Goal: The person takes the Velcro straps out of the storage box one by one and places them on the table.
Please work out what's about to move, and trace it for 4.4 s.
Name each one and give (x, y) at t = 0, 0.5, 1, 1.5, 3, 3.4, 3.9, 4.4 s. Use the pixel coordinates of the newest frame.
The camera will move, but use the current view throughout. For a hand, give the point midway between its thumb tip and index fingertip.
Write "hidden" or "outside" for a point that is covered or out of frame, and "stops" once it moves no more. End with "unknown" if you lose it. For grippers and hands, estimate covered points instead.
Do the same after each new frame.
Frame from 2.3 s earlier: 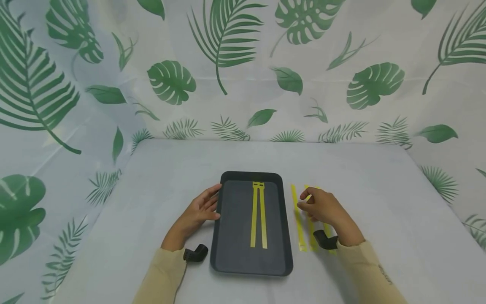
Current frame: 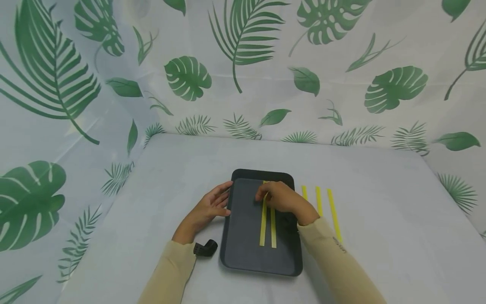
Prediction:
yellow Velcro strap: (264, 214) (264, 213) (264, 212) (255, 205) (268, 189) (275, 188) (288, 192) (303, 196)
right hand: (272, 200) (273, 202) (272, 202) (265, 202) (276, 190) (282, 190) (296, 194) (310, 196)

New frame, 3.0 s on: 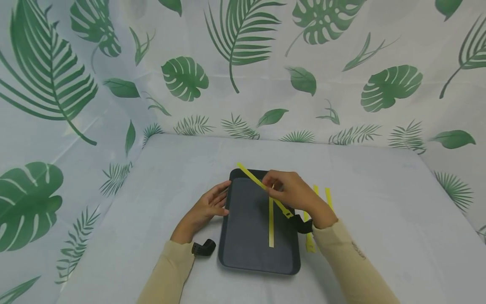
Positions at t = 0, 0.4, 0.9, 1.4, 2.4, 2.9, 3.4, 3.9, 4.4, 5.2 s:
yellow Velcro strap: (265, 188) (272, 187) (285, 191) (301, 195) (331, 208) (339, 214) (346, 221) stops
right hand: (273, 189) (280, 190) (293, 193) (307, 195) (337, 206) (346, 210) (352, 216) (357, 218) (347, 211) (320, 206)

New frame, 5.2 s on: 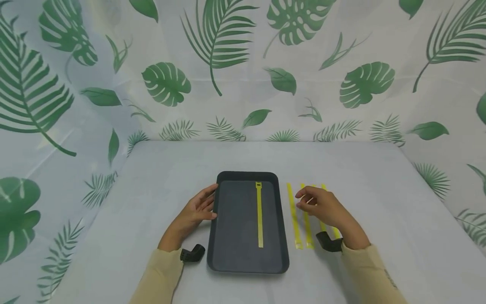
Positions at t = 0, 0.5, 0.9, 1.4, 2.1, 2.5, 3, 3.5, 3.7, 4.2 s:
yellow Velcro strap: (260, 215) (260, 215) (260, 215) (260, 215) (260, 215) (259, 214) (257, 212) (253, 206) (252, 203) (256, 200)
right hand: (305, 203) (290, 199) (279, 199) (268, 199) (264, 202) (268, 203) (267, 205) (263, 203) (260, 202) (262, 199)

